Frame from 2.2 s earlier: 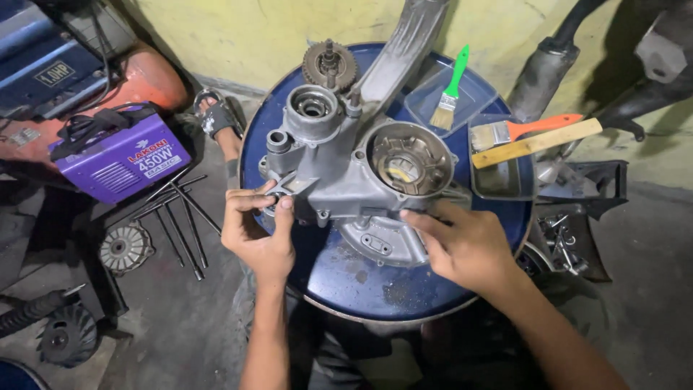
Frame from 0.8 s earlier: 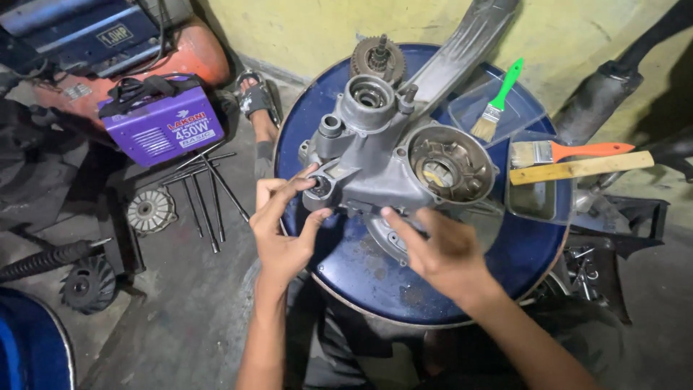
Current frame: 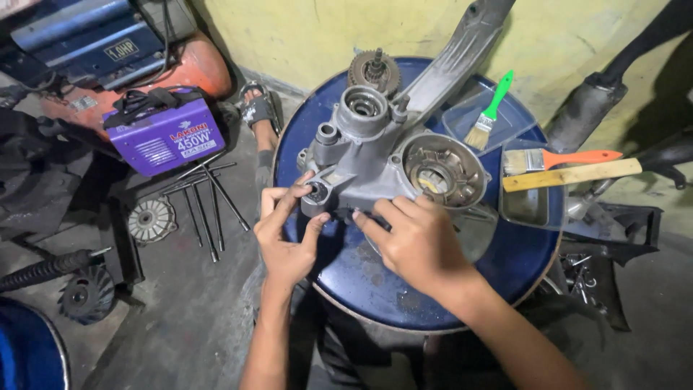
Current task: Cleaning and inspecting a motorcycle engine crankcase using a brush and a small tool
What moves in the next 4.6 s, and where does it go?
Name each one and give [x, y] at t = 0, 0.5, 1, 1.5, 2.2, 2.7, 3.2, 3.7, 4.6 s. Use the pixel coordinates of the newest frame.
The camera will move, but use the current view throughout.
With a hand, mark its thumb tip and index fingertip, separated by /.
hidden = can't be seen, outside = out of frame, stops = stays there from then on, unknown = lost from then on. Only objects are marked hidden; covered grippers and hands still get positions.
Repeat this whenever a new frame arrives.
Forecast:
small black cleaning brush: [357, 218] [384, 220] [364, 236] [352, 249] [362, 233] [362, 232] [373, 234] [367, 244] [364, 139]
right hand: [374, 222]/[361, 221] [372, 220]/[381, 205] [351, 236]/[350, 237] [344, 242]/[351, 249] [352, 232]/[355, 229] [349, 233]/[353, 233] [352, 232]/[358, 231] [350, 237]/[355, 239] [351, 147]/[359, 141]

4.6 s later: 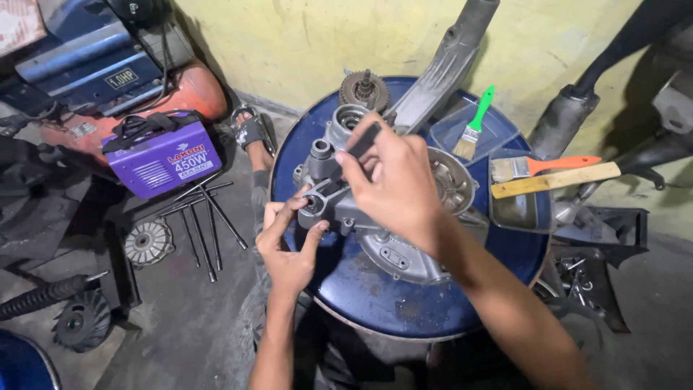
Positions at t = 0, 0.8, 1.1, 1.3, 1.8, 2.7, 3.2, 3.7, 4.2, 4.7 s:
small black cleaning brush: [355, 152] [306, 158] [302, 164] [312, 153] [371, 219] [327, 160] [332, 150] [340, 150] [332, 150] [337, 144]
right hand: [343, 160]/[350, 154] [300, 175]/[303, 163] [300, 182]/[300, 168] [307, 176]/[305, 163] [367, 223]/[362, 220] [323, 171]/[322, 170] [324, 165]/[321, 162] [329, 171]/[326, 166] [323, 166]/[322, 162] [330, 156]/[325, 152]

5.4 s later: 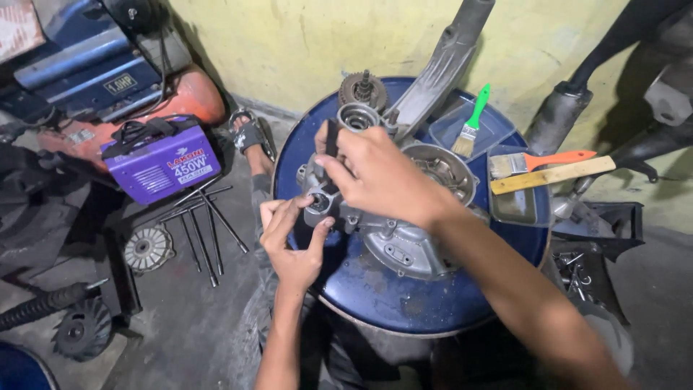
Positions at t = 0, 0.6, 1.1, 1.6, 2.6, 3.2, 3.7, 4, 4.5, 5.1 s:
small black cleaning brush: [330, 149] [333, 146] [329, 151] [335, 154] [328, 143] [331, 148] [337, 143] [331, 148] [342, 137] [350, 133]
right hand: [321, 160]/[336, 170] [321, 160]/[339, 172] [313, 160]/[327, 168] [320, 161]/[331, 166] [319, 158]/[322, 161] [324, 160]/[326, 165] [318, 157]/[337, 169] [320, 160]/[340, 175] [331, 164]/[333, 165] [339, 149]/[337, 147]

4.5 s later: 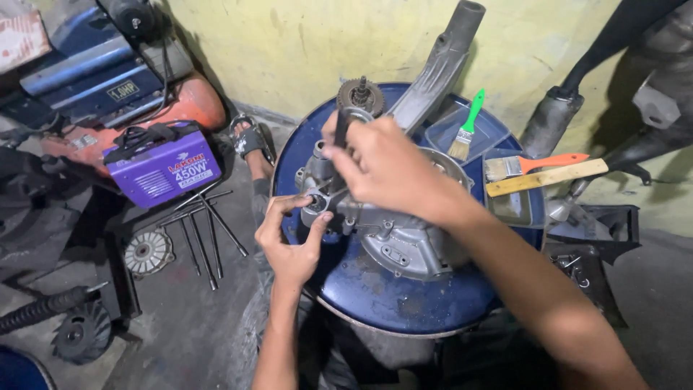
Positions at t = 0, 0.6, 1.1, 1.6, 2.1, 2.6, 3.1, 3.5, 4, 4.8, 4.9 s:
small black cleaning brush: [340, 138] [348, 134] [336, 149] [334, 152] [346, 142] [331, 152] [336, 149] [334, 150] [347, 136] [337, 151] [346, 137]
right hand: [329, 164]/[332, 165] [337, 149]/[335, 148] [330, 160]/[329, 162] [330, 164]/[330, 170] [334, 158]/[334, 157] [327, 168]/[326, 168] [329, 161]/[329, 163] [329, 163]/[331, 164] [334, 155]/[332, 155] [335, 165]/[332, 164] [338, 159]/[337, 157]

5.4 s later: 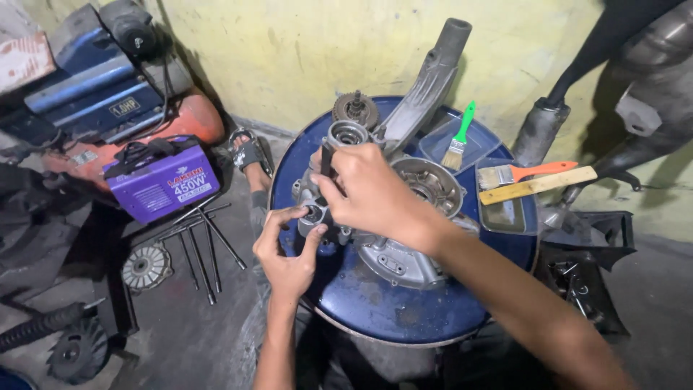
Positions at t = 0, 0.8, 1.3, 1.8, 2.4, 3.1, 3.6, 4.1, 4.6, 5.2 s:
small black cleaning brush: [326, 167] [326, 174] [340, 153] [333, 162] [329, 165] [339, 155] [344, 151] [332, 165] [328, 168] [335, 162]
right hand: [321, 174]/[328, 184] [326, 180]/[329, 186] [327, 168]/[327, 170] [327, 172]/[326, 173] [319, 173]/[316, 171] [329, 169]/[326, 169] [329, 167]/[329, 166] [324, 175]/[323, 178] [319, 178]/[318, 177] [324, 173]/[323, 173]

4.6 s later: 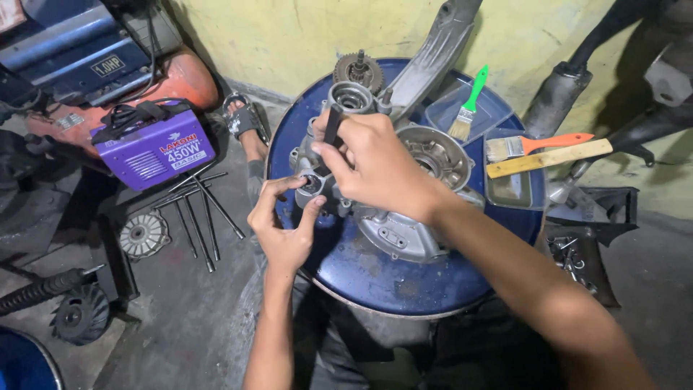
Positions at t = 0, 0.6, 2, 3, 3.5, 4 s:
small black cleaning brush: [330, 133] [338, 127] [349, 116] [356, 118] [357, 123] [339, 136]
right hand: [320, 144]/[319, 143] [325, 139]/[325, 139] [332, 128]/[330, 123] [343, 124]/[338, 123] [339, 132]/[338, 129] [327, 140]/[326, 139]

